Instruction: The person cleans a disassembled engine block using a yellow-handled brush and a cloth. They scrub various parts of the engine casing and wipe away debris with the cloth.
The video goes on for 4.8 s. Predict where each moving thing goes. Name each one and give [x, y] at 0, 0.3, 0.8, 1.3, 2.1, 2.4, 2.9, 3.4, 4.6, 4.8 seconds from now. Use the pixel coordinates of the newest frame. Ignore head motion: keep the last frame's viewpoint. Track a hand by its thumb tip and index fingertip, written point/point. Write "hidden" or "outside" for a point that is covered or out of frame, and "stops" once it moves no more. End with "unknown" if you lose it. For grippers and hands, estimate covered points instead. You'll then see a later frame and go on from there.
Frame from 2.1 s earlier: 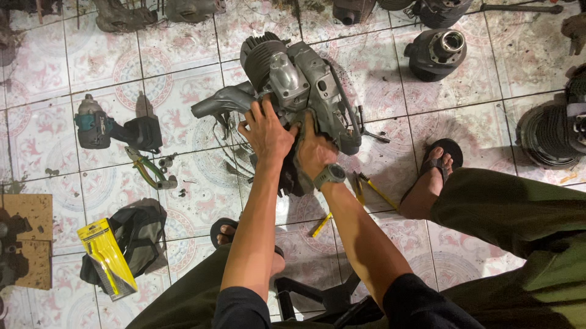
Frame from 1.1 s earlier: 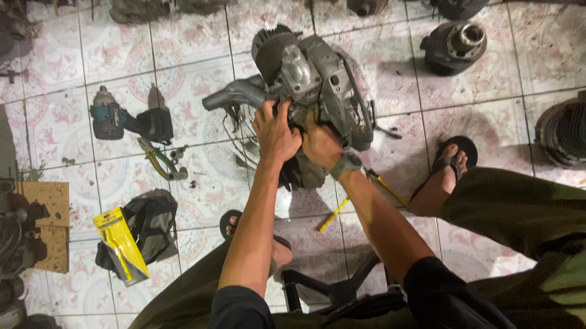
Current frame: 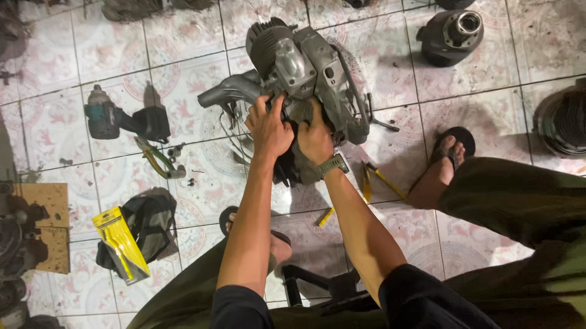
dirty brown-grey cloth: [303, 137] [304, 140] [303, 144] [304, 144] [304, 142] [310, 145] [276, 151] [260, 140] [303, 151] [275, 132]
yellow-handled wire brush: [366, 184] [366, 184] [366, 184] [366, 184] [366, 184] [366, 184] [366, 184] [371, 183] [339, 189] [351, 173]
left hand: [284, 123]/[283, 99] [285, 122]/[283, 97] [285, 125]/[282, 98] [284, 124]/[282, 99] [283, 124]/[279, 97] [297, 150]/[294, 127] [255, 155]/[248, 137] [243, 128]/[241, 123] [305, 151]/[304, 153] [252, 120]/[243, 119]
right hand: [304, 125]/[309, 98] [303, 123]/[308, 97] [309, 143]/[311, 115] [316, 131]/[315, 102] [314, 135]/[313, 103] [321, 151]/[321, 137] [367, 154]/[357, 150] [360, 188]/[372, 179] [319, 179]/[325, 168] [327, 168]/[333, 157]

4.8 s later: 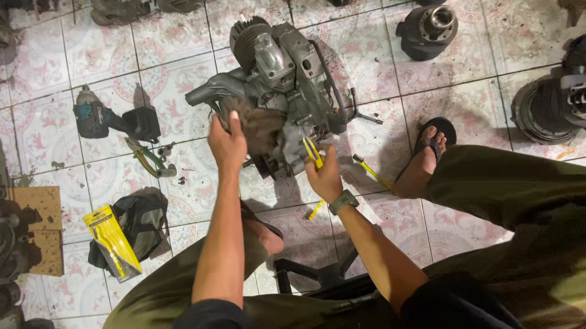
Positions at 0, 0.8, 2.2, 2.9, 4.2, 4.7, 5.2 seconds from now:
dirty brown-grey cloth: [256, 126] [253, 78] stops
yellow-handled wire brush: [313, 153] [290, 85] [300, 107] [295, 119] [309, 99] stops
left hand: [233, 114]/[225, 114] [256, 76]/[251, 75] stops
right hand: [309, 160]/[315, 149] [298, 125]/[302, 128] [302, 139]/[307, 142] [303, 139]/[306, 142] [313, 138]/[316, 133] stops

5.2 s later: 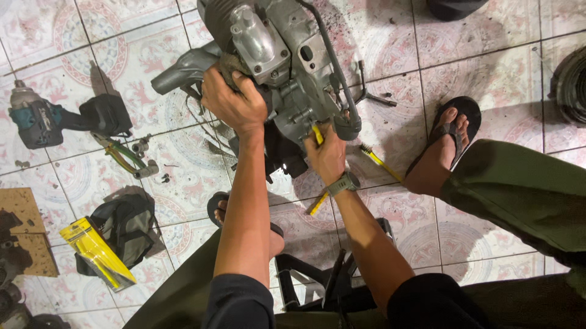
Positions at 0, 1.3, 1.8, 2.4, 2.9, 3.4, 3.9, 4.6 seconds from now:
yellow-handled wire brush: [318, 135] [311, 143] [303, 159] [300, 162] [304, 160] [307, 160] [317, 143] [316, 142]
right hand: [314, 135]/[317, 130] [304, 137]/[310, 138] [307, 135]/[310, 139] [304, 138]/[307, 139] [304, 136]/[307, 139] [304, 135]/[308, 140] [309, 139]/[315, 135] [310, 142]/[318, 139]

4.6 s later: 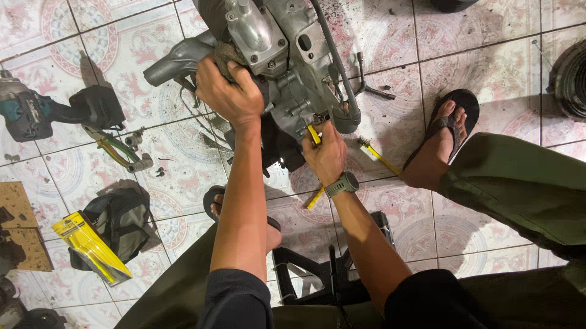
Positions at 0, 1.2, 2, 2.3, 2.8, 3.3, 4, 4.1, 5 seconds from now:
yellow-handled wire brush: [314, 135] [312, 130] [317, 128] [314, 130] [318, 132] [317, 132] [313, 149] [310, 152] [301, 155]
right hand: [308, 135]/[316, 132] [308, 131]/[313, 130] [311, 125]/[313, 120] [307, 128]/[312, 128] [314, 128]/[314, 126] [317, 130]/[316, 132] [306, 126]/[309, 128] [305, 124]/[308, 130] [303, 126]/[301, 131]

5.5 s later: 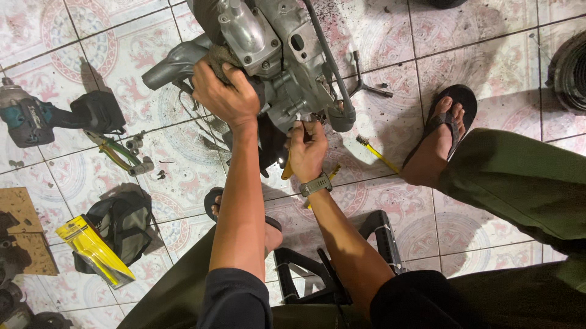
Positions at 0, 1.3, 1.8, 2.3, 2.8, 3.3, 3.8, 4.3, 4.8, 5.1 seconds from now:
yellow-handled wire brush: [294, 154] [290, 150] [292, 150] [295, 149] [291, 149] [293, 150] [299, 150] [304, 152] stops

